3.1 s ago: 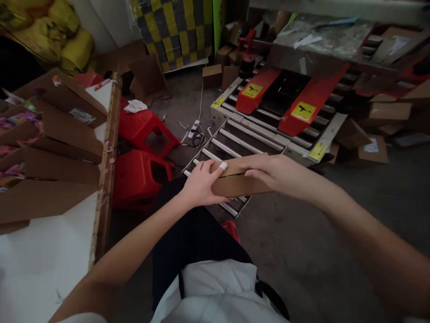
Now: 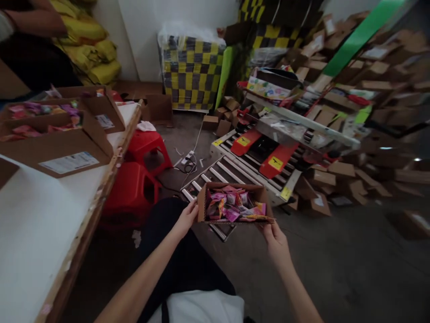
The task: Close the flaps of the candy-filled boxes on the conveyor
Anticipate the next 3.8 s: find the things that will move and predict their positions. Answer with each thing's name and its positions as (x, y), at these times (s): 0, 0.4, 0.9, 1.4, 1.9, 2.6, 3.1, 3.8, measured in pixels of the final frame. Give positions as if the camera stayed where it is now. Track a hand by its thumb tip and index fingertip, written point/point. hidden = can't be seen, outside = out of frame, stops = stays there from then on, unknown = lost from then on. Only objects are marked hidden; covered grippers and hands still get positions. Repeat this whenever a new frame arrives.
cardboard candy box: (235, 205) (237, 210) (238, 203) (235, 202) (236, 204) (230, 206) (231, 207) (244, 190)
right hand: (263, 222)/(257, 215) (263, 228)/(259, 211) (247, 207)/(253, 205) (232, 204)/(235, 207) (225, 202)/(222, 201) (244, 197)/(239, 191) (228, 225)/(234, 196) (226, 209)/(236, 185)

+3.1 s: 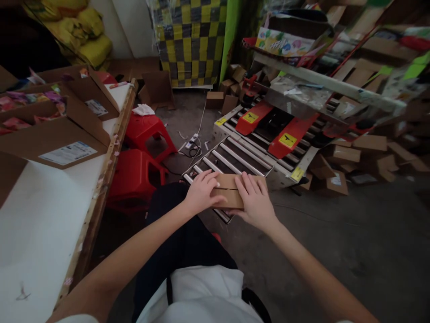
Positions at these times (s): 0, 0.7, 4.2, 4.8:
cardboard candy box: (232, 191) (246, 172) hidden hidden
cardboard candy box: (54, 139) (54, 139) (228, 182) (227, 182)
left hand: (224, 200)/(218, 188) (234, 192)/(228, 174) (204, 184)/(205, 181) (210, 174)/(215, 179)
right hand: (229, 209)/(235, 179) (226, 194)/(237, 168) (248, 201)/(240, 182) (238, 178)/(240, 179)

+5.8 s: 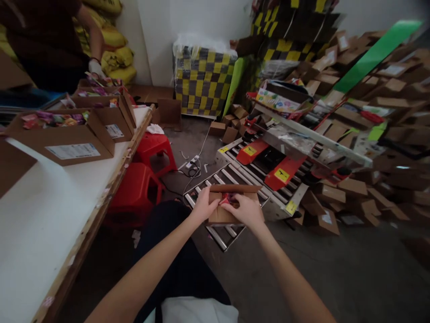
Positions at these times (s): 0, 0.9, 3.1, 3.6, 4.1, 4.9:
cardboard candy box: (64, 136) (64, 136) outside (190, 205) (248, 218) (237, 214)
left hand: (217, 201)/(215, 190) (219, 202)/(215, 188) outside (145, 213)/(147, 204) (213, 214)/(215, 209) (227, 216)/(228, 213)
right hand: (224, 204)/(230, 203) (234, 194)/(240, 185) (39, 227)/(71, 182) (212, 221)/(216, 206) (277, 237)/(280, 223) (248, 216)/(253, 216)

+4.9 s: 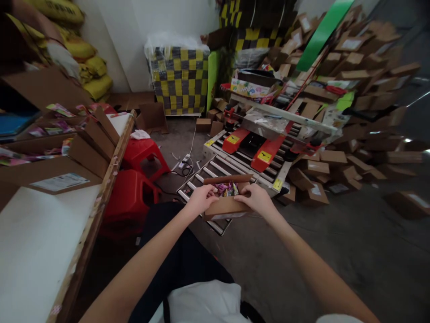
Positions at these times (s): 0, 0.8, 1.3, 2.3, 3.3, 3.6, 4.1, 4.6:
cardboard candy box: (50, 173) (50, 173) (50, 173) (50, 173) (176, 192) (233, 201) (230, 195) (230, 195)
left hand: (217, 200)/(218, 197) (217, 196)/(210, 183) (212, 201)/(211, 205) outside (151, 201)/(155, 193) (202, 202)/(202, 197) (218, 201)/(217, 200) (212, 197)/(199, 175)
right hand: (237, 196)/(242, 196) (223, 189)/(225, 189) (216, 213)/(220, 193) (154, 185)/(152, 174) (204, 197)/(200, 189) (257, 217)/(257, 207) (243, 206)/(244, 202) (240, 197)/(244, 191)

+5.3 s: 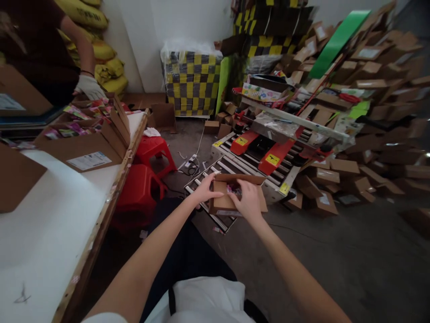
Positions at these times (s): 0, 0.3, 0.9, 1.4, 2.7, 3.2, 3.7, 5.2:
cardboard candy box: (236, 194) (235, 196) (236, 180) hidden hidden hidden hidden hidden
cardboard candy box: (79, 146) (79, 146) (79, 146) (79, 146) (109, 215) (118, 212) (227, 188) (227, 194)
left hand: (222, 195)/(219, 174) (220, 194)/(219, 183) (212, 200)/(215, 198) (95, 185)/(82, 179) (76, 230)/(69, 219) unknown
right hand: (231, 190)/(237, 182) (230, 199)/(236, 183) (223, 199)/(226, 182) (218, 180)/(218, 174) (134, 202)/(148, 185) (155, 198)/(162, 184) (247, 178)/(249, 176) (233, 194)/(232, 186)

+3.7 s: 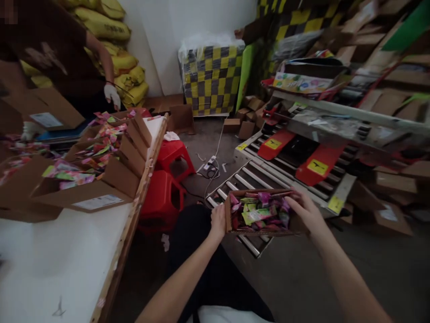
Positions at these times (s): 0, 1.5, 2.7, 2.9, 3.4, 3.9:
cardboard candy box: (263, 213) (262, 220) (257, 218) (259, 221) (271, 219) (269, 216)
left hand: (223, 204)/(227, 203) (251, 220)/(240, 210) (247, 214)/(242, 196) (248, 213)/(242, 197) (251, 214)/(243, 218) (260, 209)/(255, 198)
right hand: (288, 197)/(288, 191) (268, 215)/(265, 203) (257, 212)/(263, 210) (259, 218)/(260, 205) (262, 235)/(266, 215) (259, 224)/(276, 198)

